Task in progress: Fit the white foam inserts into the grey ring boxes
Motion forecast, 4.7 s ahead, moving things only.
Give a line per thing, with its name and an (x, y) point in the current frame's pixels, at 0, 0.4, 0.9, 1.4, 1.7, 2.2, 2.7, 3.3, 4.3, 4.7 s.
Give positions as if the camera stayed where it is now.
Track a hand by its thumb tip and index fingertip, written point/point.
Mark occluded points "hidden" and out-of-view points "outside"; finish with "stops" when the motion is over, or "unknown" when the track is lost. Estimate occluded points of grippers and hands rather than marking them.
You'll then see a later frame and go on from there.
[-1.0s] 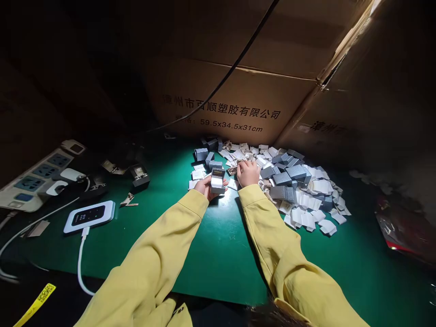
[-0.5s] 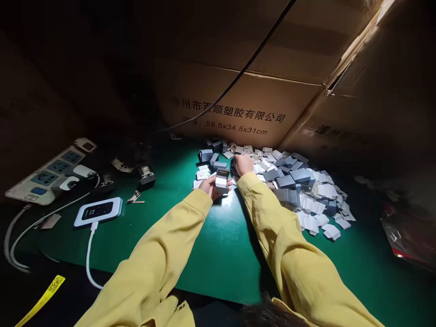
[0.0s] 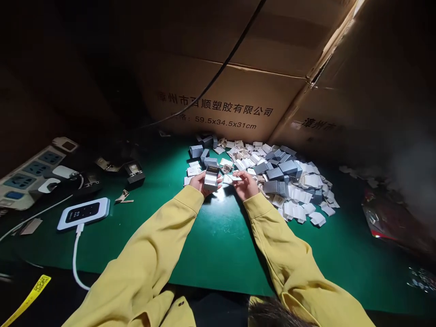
grey hinged ring box: (211, 179) (211, 178) (214, 181) (221, 182) (222, 186) (223, 187) (225, 192) (215, 188) (218, 194) (219, 194)
white foam insert: (228, 179) (228, 178) (228, 178) (228, 186) (228, 188) (229, 188) (226, 192) (216, 190) (218, 196) (218, 197)
left hand: (206, 172)/(216, 172) (207, 172)/(216, 170) (210, 173)/(218, 173) (217, 176)/(220, 175) (221, 178)/(220, 176) (223, 180)/(220, 181) (224, 190)/(225, 182) (220, 181)/(220, 178) (224, 188)/(222, 184) (224, 189)/(223, 184)
right hand: (238, 174)/(238, 177) (227, 183)/(233, 170) (231, 178)/(231, 169) (232, 180)/(229, 176) (230, 181)/(225, 177) (232, 179)/(230, 180) (227, 180)/(227, 181) (231, 168)/(232, 163) (242, 161)/(243, 163) (238, 168)/(243, 157)

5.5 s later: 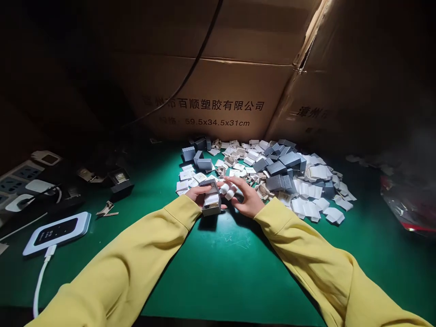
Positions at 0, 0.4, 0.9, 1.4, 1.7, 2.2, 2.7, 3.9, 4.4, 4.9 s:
white foam insert: (228, 191) (228, 185) (230, 185) (228, 185) (228, 185) (230, 182) (230, 182) (229, 186) (233, 188) (233, 185)
left hand: (212, 187)/(221, 183) (211, 185)/(220, 182) (213, 189)/(222, 186) (215, 188)/(223, 186) (217, 190)/(224, 187) (219, 195)/(219, 181) (214, 200)/(210, 171) (217, 198)/(218, 186) stops
right hand: (235, 199)/(225, 179) (230, 196)/(232, 175) (232, 193)/(233, 177) (232, 194)/(229, 180) (231, 193)/(230, 181) (234, 190)/(232, 179) (233, 192)/(230, 180) (222, 202)/(217, 198) (241, 184)/(233, 183) (235, 186)/(236, 172)

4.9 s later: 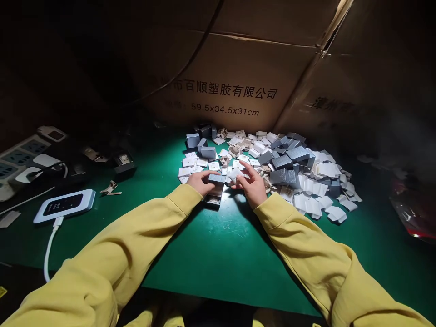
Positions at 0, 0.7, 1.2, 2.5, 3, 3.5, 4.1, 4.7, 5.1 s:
grey hinged ring box: (215, 189) (216, 193) (220, 193) (225, 198) (222, 186) (219, 195) (222, 192) (219, 186) (220, 186)
white foam insert: (234, 175) (234, 177) (230, 190) hidden (233, 175) (228, 179) (233, 177) (233, 174) (240, 169)
left hand: (215, 186)/(219, 175) (217, 180)/(215, 178) (217, 183)/(212, 181) (226, 197)/(219, 186) (218, 187)/(222, 173) (221, 194)/(225, 185) (219, 193)/(225, 177) (222, 191)/(223, 174) (220, 189)/(222, 175)
right hand: (237, 176)/(239, 162) (239, 179)/(241, 177) (232, 184)/(231, 185) (229, 186)/(224, 181) (238, 180)/(236, 170) (231, 188)/(229, 175) (233, 184)/(233, 171) (232, 182)/(234, 170) (239, 179)/(240, 167)

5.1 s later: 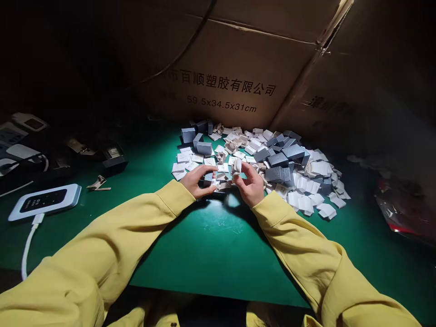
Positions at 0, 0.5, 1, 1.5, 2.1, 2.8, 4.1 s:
grey hinged ring box: (215, 183) (201, 167) (212, 178) stops
white foam insert: (236, 166) (239, 165) (232, 168) (222, 173) (220, 180) stops
left hand: (215, 186)/(218, 172) (198, 159)/(203, 162) (217, 188)/(216, 168) (218, 189)/(216, 167) (217, 191)/(218, 169) (218, 192)/(219, 169) (218, 188)/(221, 164)
right hand: (235, 176)/(236, 164) (236, 174)/(239, 163) (230, 178)/(230, 166) (222, 184)/(221, 171) (221, 191)/(222, 175) (224, 193)/(219, 183) (221, 187)/(218, 179)

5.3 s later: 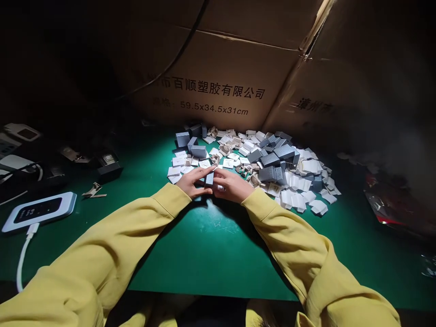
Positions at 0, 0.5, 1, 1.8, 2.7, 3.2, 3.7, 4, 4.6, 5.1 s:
grey hinged ring box: (209, 180) (209, 180) (209, 180) (212, 180) (218, 192) (217, 183) (214, 184) (219, 190) (220, 187) (227, 197)
white foam insert: hidden hidden hidden hidden (226, 195) (222, 181) (219, 182) (224, 184) hidden hidden
left hand: (213, 192)/(216, 168) (212, 191)/(215, 167) (212, 190)/(215, 167) (211, 190)/(214, 166) (216, 199)/(228, 187) (215, 193)/(219, 177) (215, 195)/(215, 177) (219, 209)/(220, 189) (214, 192)/(216, 176) (216, 205)/(227, 197)
right hand: (215, 190)/(212, 187) (216, 189)/(211, 191) (215, 193)/(211, 192) (218, 195)/(208, 189) (220, 185)/(215, 183) (222, 184)/(218, 172) (223, 183)/(218, 171) (222, 193)/(217, 174) (223, 185)/(226, 175) (220, 195)/(220, 190)

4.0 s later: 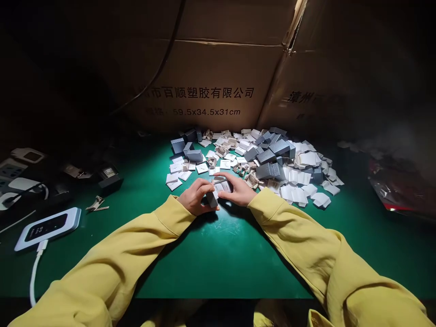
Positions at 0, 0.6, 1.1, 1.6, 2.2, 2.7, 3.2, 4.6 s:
grey hinged ring box: (217, 193) (217, 189) (224, 198) (218, 187) (285, 153) (283, 148) hidden hidden
left hand: (218, 211)/(217, 191) (212, 195)/(212, 179) (214, 207)/(223, 198) (213, 197)/(218, 184) (279, 163)/(287, 152) (284, 161)/(288, 148) (259, 174)/(261, 155) (205, 170)/(213, 168)
right hand: (220, 195)/(214, 176) (220, 187)/(222, 177) (217, 197)/(217, 193) (223, 188)/(227, 188) (284, 163)/(284, 150) (290, 166)/(293, 155) (257, 182)/(250, 168) (242, 191)/(236, 181)

